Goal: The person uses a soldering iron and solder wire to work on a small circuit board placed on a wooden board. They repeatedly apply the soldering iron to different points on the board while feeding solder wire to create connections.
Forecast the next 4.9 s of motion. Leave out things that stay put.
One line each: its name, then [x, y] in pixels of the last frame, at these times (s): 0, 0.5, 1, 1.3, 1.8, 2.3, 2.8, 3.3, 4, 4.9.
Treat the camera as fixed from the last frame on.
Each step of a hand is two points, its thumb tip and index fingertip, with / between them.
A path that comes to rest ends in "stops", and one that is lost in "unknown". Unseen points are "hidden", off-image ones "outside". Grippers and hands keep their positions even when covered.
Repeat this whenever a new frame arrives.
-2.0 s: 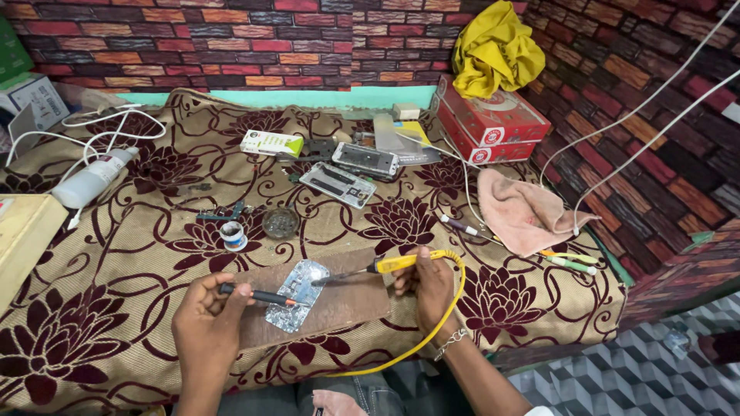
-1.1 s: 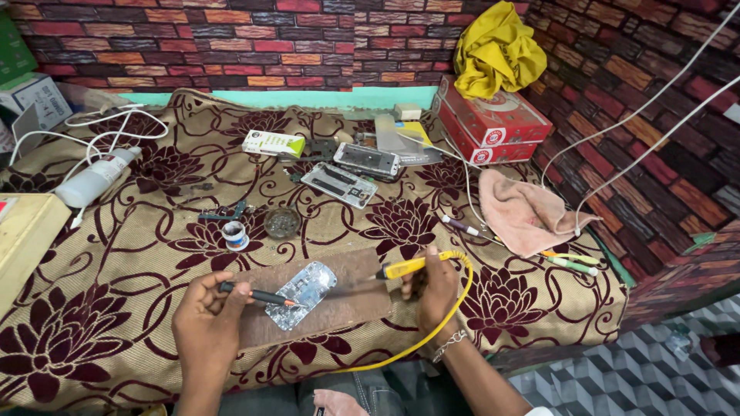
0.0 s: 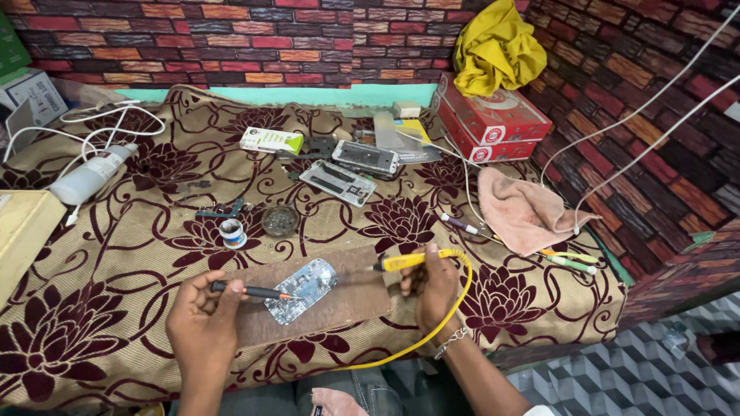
yellow soldering iron: [393, 263] [375, 276] [385, 266] [373, 269] [364, 269] [351, 251] [382, 263] [390, 266] [403, 263] [400, 265]
black and orange screwdriver: [257, 291] [231, 296] [233, 284] [217, 291] [209, 287] [202, 267] [251, 272] hidden hidden hidden
left hand: [239, 285]/[224, 275] [215, 288]/[202, 280] [216, 279]/[203, 270] [199, 285]/[188, 278] [187, 279]/[178, 272] [186, 262]/[181, 256] [244, 254]/[231, 245] [282, 213]/[290, 221] [276, 212]/[277, 237] [277, 221]/[274, 249]
right hand: [434, 247]/[412, 261] [410, 251]/[394, 265] [422, 246]/[406, 258] [409, 248]/[393, 259] [397, 245]/[381, 258] [387, 228]/[371, 242] [418, 243]/[400, 256] [426, 244]/[407, 258] [441, 243]/[423, 255] [438, 247]/[417, 263]

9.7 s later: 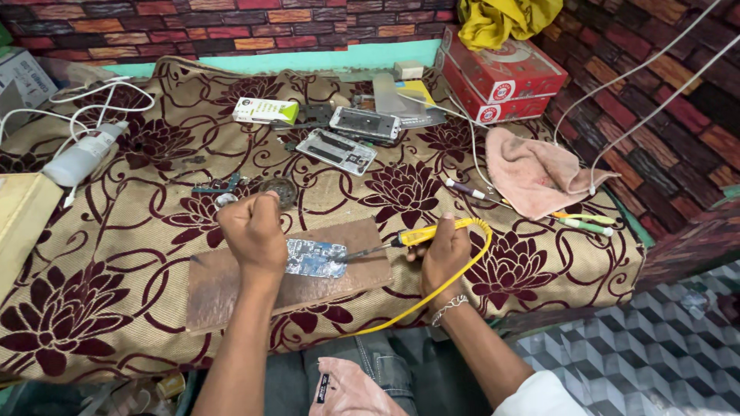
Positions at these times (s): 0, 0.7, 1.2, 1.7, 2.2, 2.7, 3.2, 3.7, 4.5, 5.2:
yellow soldering iron: [410, 237] [411, 235] [409, 237] [403, 233] [403, 227] [392, 228] [400, 230] stops
small blue circuit board: [312, 258] [312, 258] [312, 258] [307, 258] [299, 252] [300, 248] [304, 252] stops
left hand: [268, 198]/[266, 233] [262, 202]/[265, 234] [260, 207]/[260, 236] [261, 188]/[255, 214] [239, 207]/[244, 233] [247, 208]/[244, 232] [236, 199]/[236, 226] [248, 202]/[248, 234] [249, 204]/[250, 237] [251, 204]/[253, 239]
right hand: [449, 213]/[427, 235] [448, 212]/[428, 233] [446, 212]/[427, 231] [440, 209]/[419, 229] [442, 206]/[422, 225] [432, 204]/[411, 230] [438, 206]/[416, 229] [440, 206]/[419, 229] [437, 206]/[417, 231] [434, 207]/[414, 230]

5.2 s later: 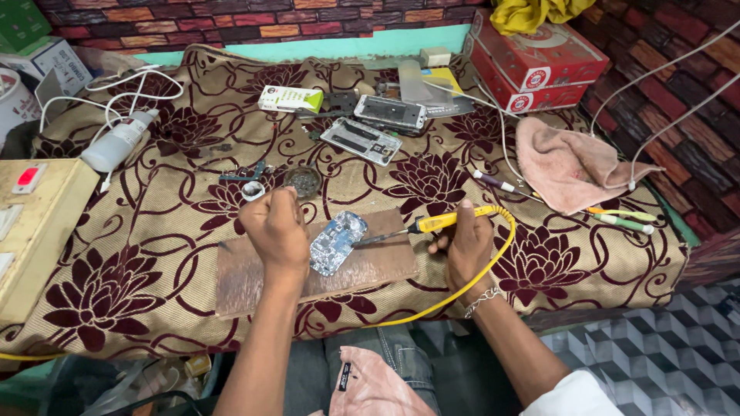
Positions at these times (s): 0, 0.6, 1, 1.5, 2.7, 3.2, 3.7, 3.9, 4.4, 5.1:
right hand: [468, 200]/[446, 223] [470, 201]/[444, 223] [473, 200]/[450, 222] [473, 201]/[451, 220] [475, 199]/[453, 220] [470, 201]/[447, 225] [469, 201]/[445, 224] [465, 201]/[441, 226] [457, 204]/[436, 228] [451, 204]/[432, 229]

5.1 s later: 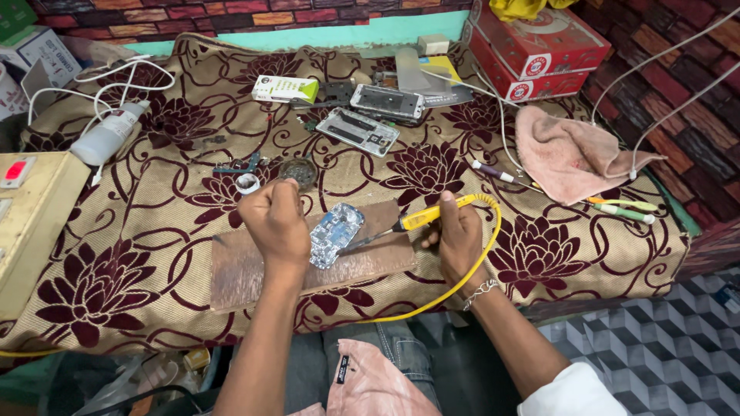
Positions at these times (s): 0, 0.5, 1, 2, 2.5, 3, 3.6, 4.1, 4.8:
yellow soldering iron: [413, 221] [409, 225] [406, 225] [399, 229] [412, 221] [412, 219] [409, 219] [405, 228] [400, 229]
right hand: [448, 194]/[429, 220] [443, 196]/[425, 224] [438, 197]/[423, 227] [429, 200]/[418, 228] [445, 194]/[428, 216] [449, 192]/[428, 217] [444, 194]/[425, 218] [438, 198]/[421, 227] [432, 199]/[420, 231]

